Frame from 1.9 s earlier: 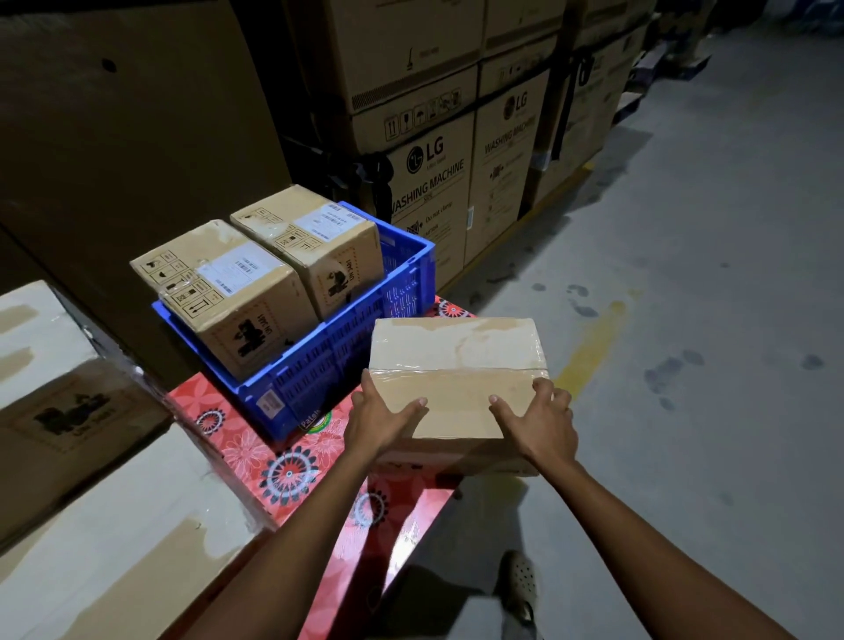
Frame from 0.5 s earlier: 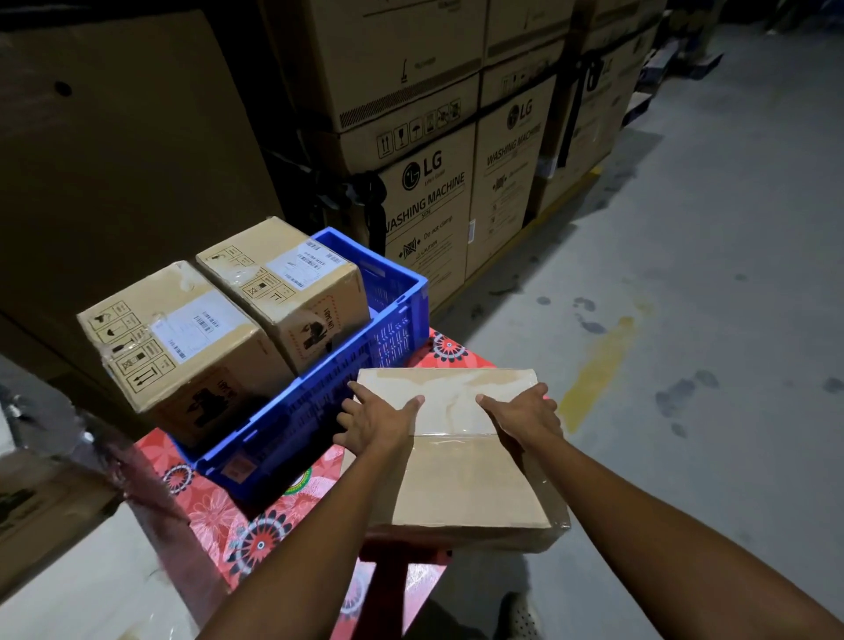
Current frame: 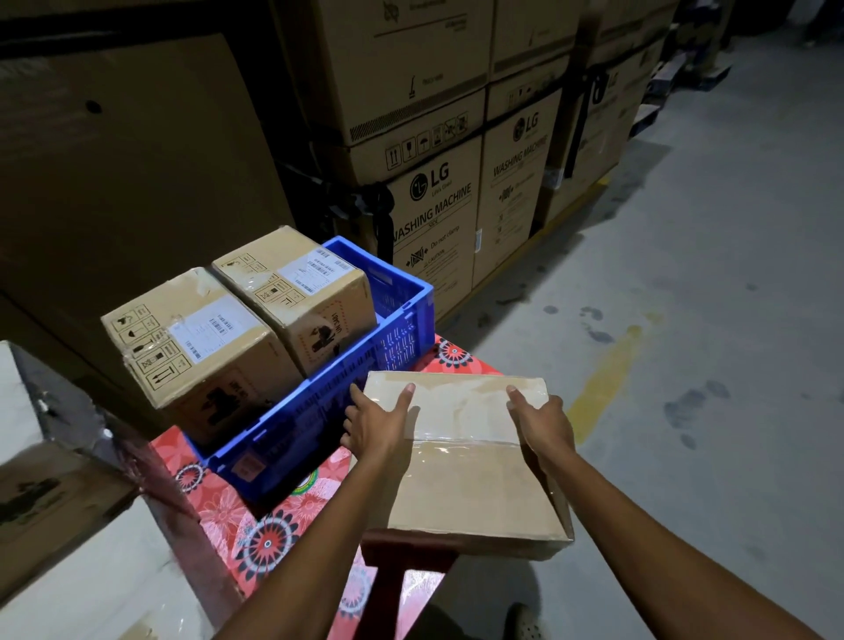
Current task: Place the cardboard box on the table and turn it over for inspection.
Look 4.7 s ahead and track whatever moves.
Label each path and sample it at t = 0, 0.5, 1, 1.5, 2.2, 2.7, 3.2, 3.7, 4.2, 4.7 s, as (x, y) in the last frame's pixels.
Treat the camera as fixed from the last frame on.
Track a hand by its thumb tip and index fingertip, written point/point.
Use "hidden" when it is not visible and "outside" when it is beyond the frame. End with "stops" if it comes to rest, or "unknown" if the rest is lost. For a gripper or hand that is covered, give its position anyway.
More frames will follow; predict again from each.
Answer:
taped brown PICO cardboard box: (462, 462) (468, 426) (463, 424) (401, 425) (412, 474) (447, 454) (443, 448) (445, 442) (456, 450) (445, 445)
left hand: (409, 384)/(348, 385) (396, 385)/(359, 401) (405, 412)/(351, 422) (385, 388)/(344, 346) (348, 429)/(380, 405) (417, 439)/(424, 414) (416, 405)/(422, 385) (421, 369)/(417, 362) (422, 353)/(423, 362) (367, 379)/(384, 393)
right hand: (514, 387)/(546, 406) (549, 396)/(584, 402) (524, 402)/(579, 392) (448, 397)/(477, 346) (462, 407)/(483, 370) (477, 435)/(492, 395) (474, 406)/(484, 388) (469, 365)/(473, 373) (485, 348)/(488, 367) (542, 385)/(506, 403)

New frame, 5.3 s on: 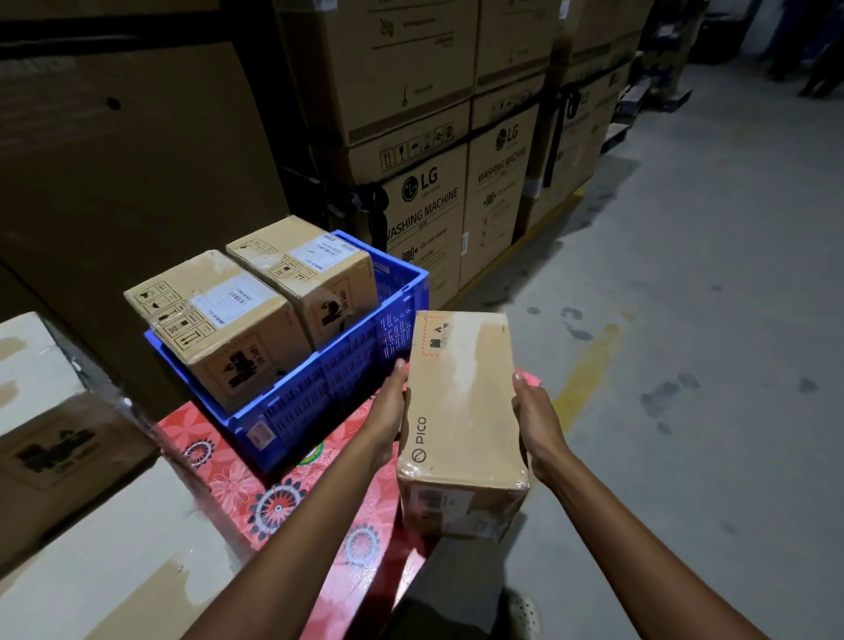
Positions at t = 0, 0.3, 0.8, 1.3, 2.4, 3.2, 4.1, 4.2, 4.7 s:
taped brown PICO cardboard box: (463, 420) (462, 416) (471, 388) (472, 320) (471, 380) (467, 377) (406, 386) (394, 387) (422, 397)
left hand: (402, 366)/(428, 379) (401, 314)/(425, 331) (422, 278)/(449, 299) (407, 277)/(445, 285) (449, 364)/(453, 353) (442, 303)/(440, 313) (414, 334)/(394, 332) (417, 346)/(395, 344) (475, 374)/(444, 341)
right hand: (518, 374)/(503, 393) (530, 317)/(516, 333) (525, 283)/(491, 314) (558, 276)/(522, 291) (484, 358)/(483, 354) (470, 296)/(492, 302) (447, 347)/(429, 359) (442, 357)/(426, 367) (483, 431)/(464, 454)

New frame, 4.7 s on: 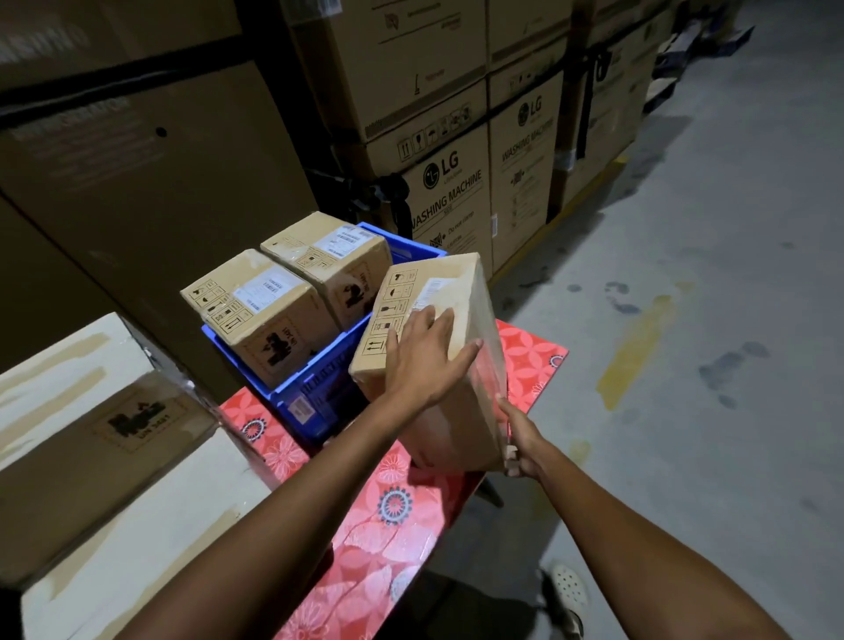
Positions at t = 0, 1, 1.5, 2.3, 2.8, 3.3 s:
taped brown PICO cardboard box: (435, 363) (210, 506) (74, 604) (68, 578) (63, 572) (57, 572)
left hand: (475, 334)/(449, 308) outside/(4, 585) outside outside outside outside
right hand: (500, 395)/(484, 418) (314, 404)/(311, 400) (187, 466)/(205, 444) (173, 469)/(197, 430) (154, 474)/(173, 423) (132, 501)/(152, 472)

